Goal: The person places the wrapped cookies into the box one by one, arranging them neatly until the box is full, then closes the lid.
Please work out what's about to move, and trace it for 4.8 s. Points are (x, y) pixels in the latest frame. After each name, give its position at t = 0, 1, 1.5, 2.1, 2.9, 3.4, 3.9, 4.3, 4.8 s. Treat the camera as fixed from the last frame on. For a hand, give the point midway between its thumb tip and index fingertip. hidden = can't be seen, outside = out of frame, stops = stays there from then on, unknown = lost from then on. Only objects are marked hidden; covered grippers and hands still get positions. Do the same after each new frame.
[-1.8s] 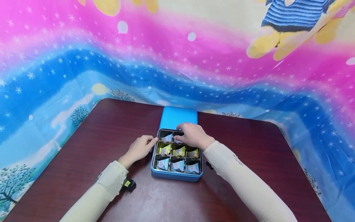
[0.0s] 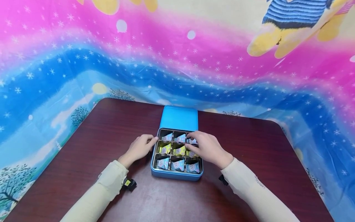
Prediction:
left hand: (157, 143) (154, 139) (153, 132) (155, 118) (159, 115) (162, 123) (163, 120) stops
right hand: (188, 142) (196, 138) (200, 132) (201, 125) (199, 126) (199, 128) (199, 128) (200, 127) (201, 125)

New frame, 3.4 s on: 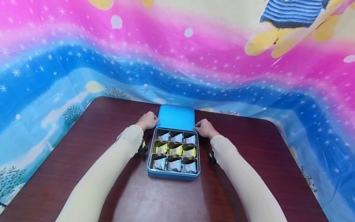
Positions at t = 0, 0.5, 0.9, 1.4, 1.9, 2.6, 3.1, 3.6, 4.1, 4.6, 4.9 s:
blue square tin lid: (176, 117) (176, 117) (177, 116) (178, 113) (179, 107) (179, 104) (184, 117) (178, 122) (180, 130) (179, 140) (178, 142)
left hand: (158, 122) (160, 119) (159, 119) (159, 117) (160, 110) (158, 104) (157, 105) (158, 106) (159, 119) (158, 130) (159, 132)
right hand: (196, 127) (196, 127) (197, 127) (198, 125) (199, 117) (199, 118) (202, 120) (203, 124) (204, 132) (203, 142) (201, 144)

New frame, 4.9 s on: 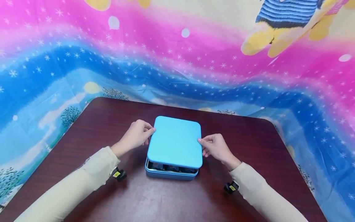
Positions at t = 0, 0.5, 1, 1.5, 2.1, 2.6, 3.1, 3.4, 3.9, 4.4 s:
blue square tin lid: (176, 141) (175, 145) (174, 146) (173, 147) stops
left hand: (157, 131) (156, 136) (156, 137) stops

